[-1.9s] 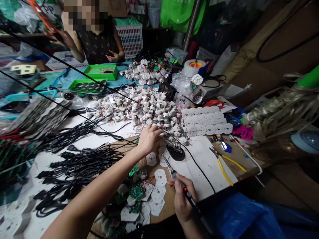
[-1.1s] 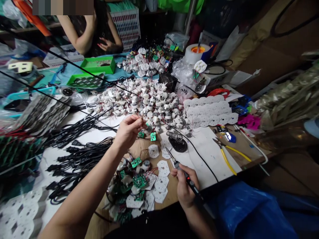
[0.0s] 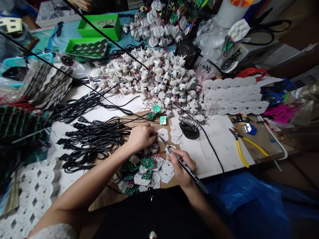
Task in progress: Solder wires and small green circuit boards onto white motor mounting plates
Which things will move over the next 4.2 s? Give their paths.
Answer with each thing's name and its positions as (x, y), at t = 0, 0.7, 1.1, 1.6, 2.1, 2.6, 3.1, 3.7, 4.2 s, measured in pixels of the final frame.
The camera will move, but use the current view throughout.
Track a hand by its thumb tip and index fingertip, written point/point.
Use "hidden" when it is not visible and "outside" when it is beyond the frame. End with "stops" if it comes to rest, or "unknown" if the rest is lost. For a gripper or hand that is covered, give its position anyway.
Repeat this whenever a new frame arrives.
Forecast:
soldering iron: (183, 165) (184, 163) (183, 162) (182, 162) (185, 161) (185, 161) (183, 161) (185, 163) (184, 153)
white mounting plate: (163, 135) (163, 135) (163, 135) (163, 135) (163, 135) (163, 135) (163, 135) (163, 135) (164, 153)
left hand: (153, 135)/(153, 137) (155, 135)/(154, 137) (155, 135)/(153, 136) (154, 135)/(154, 136) (157, 133)/(155, 135) (155, 134)/(154, 135) (153, 135)/(153, 136) (154, 135)/(154, 136) (158, 147)/(157, 149)
right hand: (172, 154)/(171, 149) (174, 153)/(173, 148) (173, 153)/(171, 148) (171, 153)/(170, 149) (177, 152)/(175, 148) (176, 153)/(174, 148) (173, 152)/(171, 147) (176, 154)/(175, 148) (182, 150)/(172, 146)

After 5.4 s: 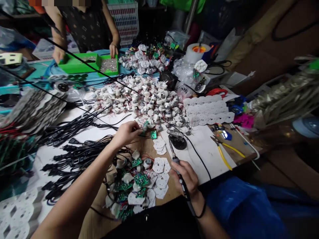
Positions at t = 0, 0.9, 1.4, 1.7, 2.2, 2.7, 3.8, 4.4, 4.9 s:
soldering iron: (180, 177) (196, 174) (194, 172) (193, 168) (181, 172) (176, 165) (176, 167) (178, 165) (177, 164)
wired green circuit board: (146, 125) (153, 146) (153, 144) (154, 143) (145, 158) (147, 156) stops
left hand: (141, 132)/(138, 132) (154, 140)/(150, 141) (156, 139)/(156, 140) (158, 138)/(157, 138) (152, 143)/(148, 147) (151, 143)/(149, 147) (150, 143)/(149, 147) (154, 141)/(153, 143) (152, 140)/(151, 142)
right hand: (173, 169)/(171, 162) (185, 160)/(184, 155) (186, 159)/(184, 155) (186, 160)/(184, 156) (173, 163)/(171, 159) (167, 157)/(165, 154) (167, 159)/(165, 155) (169, 158)/(168, 154) (167, 155)/(165, 152)

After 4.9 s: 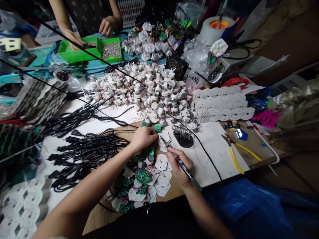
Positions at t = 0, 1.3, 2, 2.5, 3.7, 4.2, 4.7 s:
left hand: (155, 135)/(155, 138) (156, 132)/(153, 135) (154, 117)/(154, 119) (141, 128)/(138, 129) (153, 139)/(154, 138) (155, 136)/(155, 137) (155, 137)/(154, 140)
right hand: (170, 154)/(169, 149) (177, 158)/(176, 154) (178, 158)/(177, 154) (176, 158)/(175, 154) (176, 158)/(175, 154) (174, 156)/(172, 152) (171, 154)/(170, 150)

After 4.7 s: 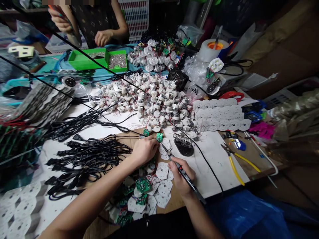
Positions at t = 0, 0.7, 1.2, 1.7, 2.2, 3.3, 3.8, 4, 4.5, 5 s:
soldering iron: (182, 171) (180, 172) (181, 171) (179, 172) (183, 175) (187, 186) (187, 185) (189, 187) (192, 191) (197, 183)
wired green circuit board: (159, 137) (159, 137) (159, 137) (159, 137) (159, 137) (159, 137) (159, 137) (159, 137) (156, 110) (156, 111)
left hand: (156, 144)/(155, 147) (155, 144)/(155, 146) (154, 144)/(154, 147) (155, 144)/(155, 147) (154, 144)/(154, 147) (156, 162)/(160, 162) (138, 137)/(140, 137) (148, 139)/(148, 142) (146, 122)/(145, 117) (152, 124)/(151, 125)
right hand: (173, 162)/(171, 158) (170, 162)/(169, 158) (172, 163)/(170, 159) (171, 163)/(169, 160) (174, 166)/(173, 161) (180, 176)/(178, 172) (178, 174)/(177, 170) (180, 176)/(180, 173) (184, 179)/(183, 176) (188, 172)/(187, 168)

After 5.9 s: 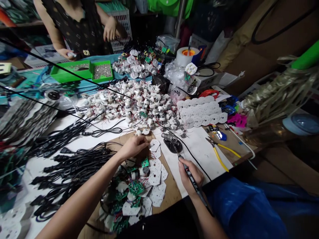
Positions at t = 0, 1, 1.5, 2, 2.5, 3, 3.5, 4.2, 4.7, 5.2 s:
soldering iron: (189, 175) (169, 168) (167, 170) (169, 168) (169, 168) (168, 169) (171, 169) (172, 168) (173, 168) (175, 170)
left hand: (149, 144)/(146, 147) (146, 146)/(146, 149) (146, 145)/(146, 148) (146, 146)/(147, 148) (146, 146)/(147, 148) (146, 146)/(147, 148) (145, 145)/(146, 148) (138, 126)/(137, 127) (141, 130)/(141, 130) (145, 134)/(144, 130)
right hand: (181, 162)/(179, 159) (160, 160)/(158, 157) (159, 161)/(157, 158) (160, 159)/(158, 156) (159, 160)/(157, 157) (159, 160)/(157, 157) (161, 161)/(160, 157) (164, 161)/(162, 157) (166, 162)/(163, 158) (167, 161)/(165, 157)

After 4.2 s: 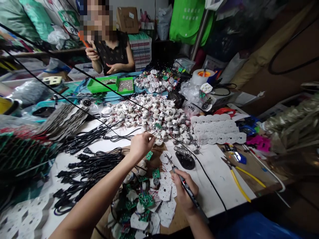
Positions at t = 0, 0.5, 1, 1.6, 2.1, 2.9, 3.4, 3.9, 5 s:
left hand: (154, 136)/(152, 137) (156, 140)/(155, 140) (159, 144)/(159, 140) (146, 145)/(150, 145) (149, 144)/(146, 133) (158, 151)/(158, 154) stops
right hand: (177, 175)/(175, 171) (178, 176)/(176, 171) (179, 176)/(178, 171) (178, 176)/(177, 171) (178, 176)/(176, 171) (176, 173)/(174, 169) (174, 169)/(173, 165) stops

